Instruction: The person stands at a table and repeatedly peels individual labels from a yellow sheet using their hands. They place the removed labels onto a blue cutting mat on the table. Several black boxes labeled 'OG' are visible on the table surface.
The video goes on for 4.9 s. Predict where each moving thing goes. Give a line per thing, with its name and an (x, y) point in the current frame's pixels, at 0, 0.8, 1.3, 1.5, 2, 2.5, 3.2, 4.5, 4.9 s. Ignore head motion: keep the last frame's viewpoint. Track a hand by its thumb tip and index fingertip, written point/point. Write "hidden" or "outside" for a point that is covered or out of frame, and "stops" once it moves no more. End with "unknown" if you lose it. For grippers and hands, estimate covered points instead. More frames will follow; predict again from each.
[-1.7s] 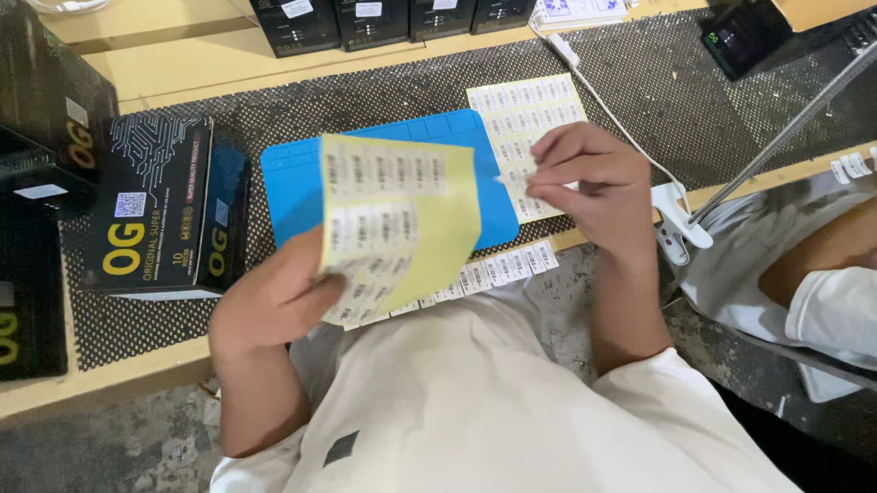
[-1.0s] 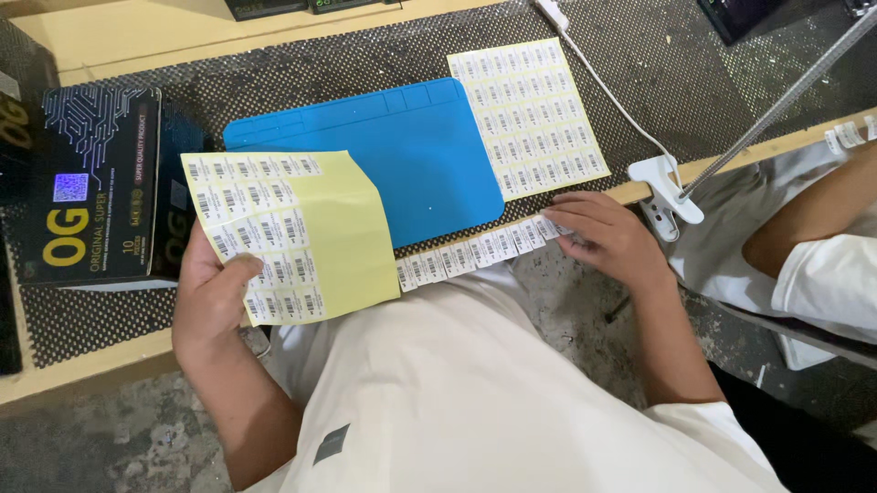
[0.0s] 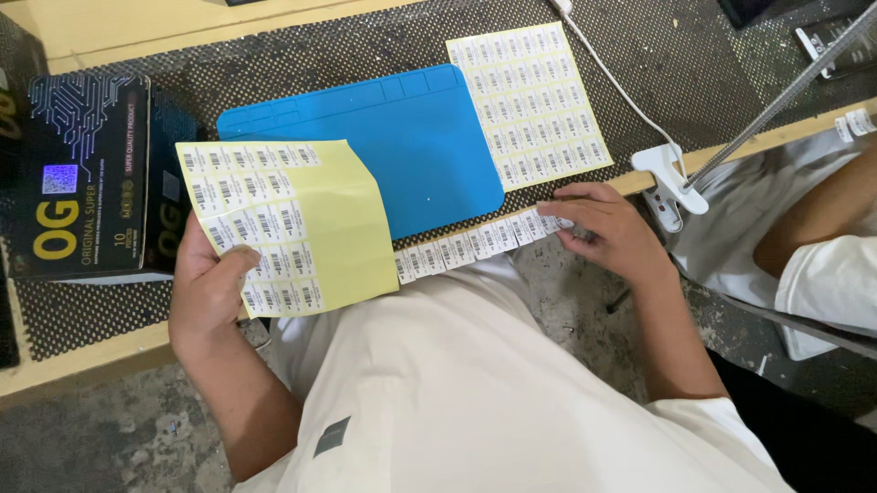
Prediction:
yellow label sheet, partly peeled: (293, 227) (295, 228) (294, 226) (294, 226) (292, 226) (294, 220) (352, 167) (377, 252) (403, 240)
white barcode label: (300, 155) (302, 156) (302, 155) (301, 154) (302, 153) (306, 142) (391, 82) (392, 200) (431, 191)
left hand: (252, 266)/(232, 197) (255, 270)/(235, 200) (252, 267)/(236, 200) (253, 268)/(235, 201) (255, 267)/(236, 198) (251, 264)/(233, 196) (304, 245)/(298, 178) (330, 317)/(397, 267) (348, 321)/(418, 268)
right hand: (558, 233)/(543, 216) (561, 232)/(555, 204) (557, 228)/(552, 201) (557, 229)/(554, 201) (558, 258)/(555, 216) (567, 268)/(558, 222) (497, 217)/(541, 70) (437, 233)/(399, 209) (479, 217)/(425, 214)

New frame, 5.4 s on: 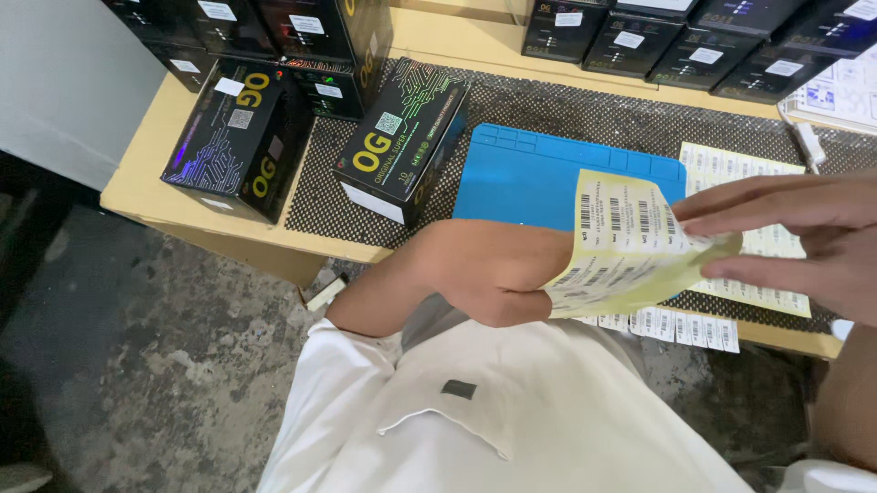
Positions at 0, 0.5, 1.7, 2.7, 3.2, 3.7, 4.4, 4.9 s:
yellow label sheet, partly peeled: (634, 251) (631, 249) (456, 205) (465, 198) stops
white barcode label: (689, 230) (698, 229) (763, 328) (755, 331) (747, 332) (768, 332) (765, 335) (761, 334)
left hand: (542, 304)/(611, 306) (547, 302)/(651, 296) (405, 228)/(432, 192) (415, 221)/(436, 190) (414, 219)/(438, 176) (420, 220)/(446, 175) (421, 220)/(450, 169) (417, 222)/(443, 173)
right hand: (712, 276)/(682, 234) (702, 265)/(706, 234) (767, 348)/(775, 329) (766, 344)/(759, 326) (753, 353)/(747, 329) (771, 354)/(784, 335) (772, 349)/(773, 330) (762, 355)/(762, 337)

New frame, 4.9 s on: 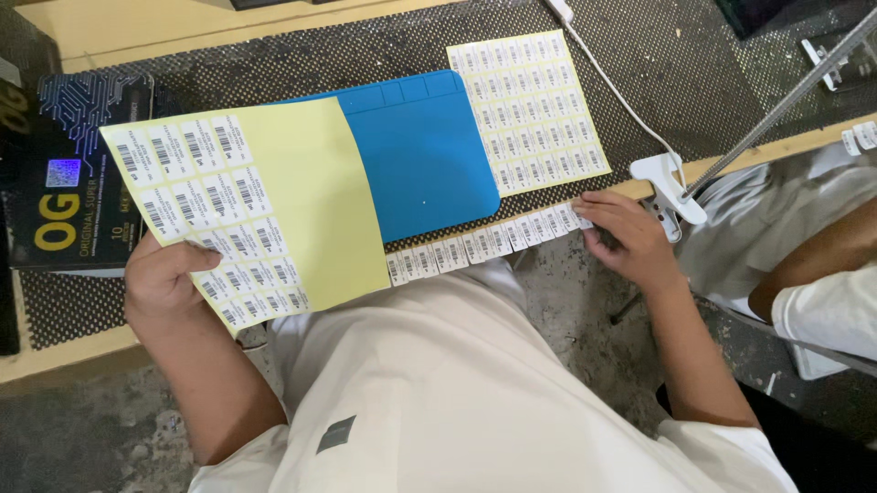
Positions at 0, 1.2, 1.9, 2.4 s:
yellow label sheet, partly peeled: (256, 211) (323, 135) (298, 148) (286, 145)
white barcode label: (581, 214) (557, 228) stops
left hand: (212, 266)/(215, 197) (319, 258)/(285, 185) (322, 247)/(264, 174) (319, 246)/(259, 174)
right hand: (586, 232)/(578, 219) (389, 169)/(388, 113) (329, 243)/(306, 215) (327, 241)/(304, 222)

